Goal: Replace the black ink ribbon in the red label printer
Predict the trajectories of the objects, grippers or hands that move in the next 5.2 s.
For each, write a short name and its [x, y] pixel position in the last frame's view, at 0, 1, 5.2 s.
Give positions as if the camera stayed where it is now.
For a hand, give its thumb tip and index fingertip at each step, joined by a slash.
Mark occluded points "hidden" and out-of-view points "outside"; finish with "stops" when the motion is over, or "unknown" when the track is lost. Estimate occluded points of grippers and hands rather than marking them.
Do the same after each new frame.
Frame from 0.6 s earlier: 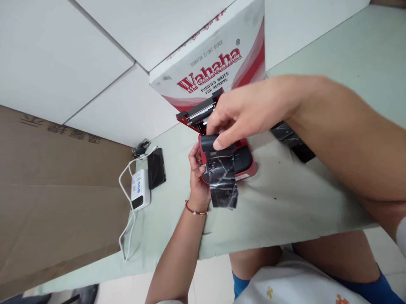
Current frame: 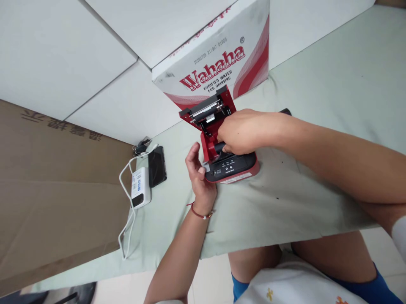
black ink ribbon roll: [221, 149] [226, 165] [224, 153]
red label printer with hinged lid: [225, 153] [223, 156] [241, 147]
left hand: [202, 168]/[197, 147] [230, 186]/[237, 173] [165, 158]/[151, 157]
right hand: [229, 146]/[231, 145] [234, 132]/[237, 136] [229, 126]/[220, 126]

